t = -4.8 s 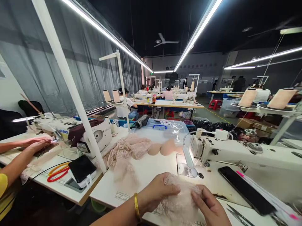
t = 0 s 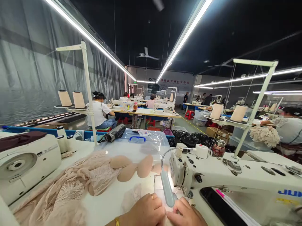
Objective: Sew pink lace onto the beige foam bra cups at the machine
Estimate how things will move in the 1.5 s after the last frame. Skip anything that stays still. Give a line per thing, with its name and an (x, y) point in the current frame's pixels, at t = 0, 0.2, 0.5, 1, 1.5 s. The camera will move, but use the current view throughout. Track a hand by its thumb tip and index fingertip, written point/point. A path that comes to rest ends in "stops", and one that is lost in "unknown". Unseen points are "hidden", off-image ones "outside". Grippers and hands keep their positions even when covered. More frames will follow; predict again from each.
left hand: (161, 217)/(156, 216) (165, 223)/(158, 223) (165, 219)/(161, 223) outside/(169, 219) (168, 225)/(167, 218)
right hand: (176, 217)/(172, 220) (181, 223)/(170, 223) (184, 223)/outside (185, 225)/outside (182, 219)/(176, 224)

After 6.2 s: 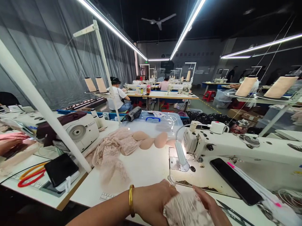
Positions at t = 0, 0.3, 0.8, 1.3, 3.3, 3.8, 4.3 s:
pink lace-covered foam bra cup: (186, 210) (185, 189) (187, 188) (186, 188) (186, 173) (186, 170) (182, 165)
left hand: outside (176, 190)/(171, 191) (177, 186)/(174, 186) (175, 186)/(174, 185) unknown

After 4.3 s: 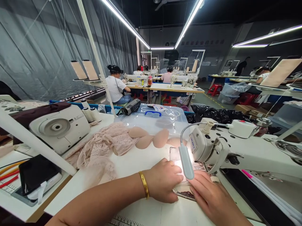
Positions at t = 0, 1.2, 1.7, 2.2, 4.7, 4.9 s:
pink lace-covered foam bra cup: (185, 173) (187, 174) (187, 173) (187, 174) (174, 155) (174, 155)
pink lace-covered foam bra cup: hidden hidden hidden hidden (136, 208) (131, 219)
left hand: (178, 198)/(176, 186) (170, 175)/(173, 180) (171, 175)/(175, 178) (171, 175)/(176, 178) (124, 196)/(126, 199) (125, 202)/(129, 204)

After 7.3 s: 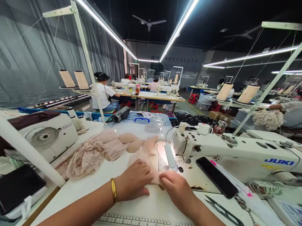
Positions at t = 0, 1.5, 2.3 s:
pink lace-covered foam bra cup: (150, 168) (158, 167) (161, 167)
left hand: (151, 183)/(148, 182) (164, 175)/(163, 176) (166, 168)/(163, 172)
right hand: (166, 180)/(162, 187) (178, 177)/(172, 179) (179, 175)/(175, 179)

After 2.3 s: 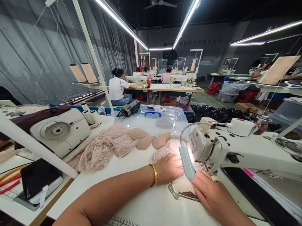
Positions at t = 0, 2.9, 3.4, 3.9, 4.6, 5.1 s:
pink lace-covered foam bra cup: (174, 168) (178, 214) (182, 214) outside (198, 207) (199, 205)
left hand: (179, 171)/(176, 174) (167, 181)/(169, 182) (182, 195)/(182, 184) outside (182, 210)/(180, 207) (185, 210)/(184, 207)

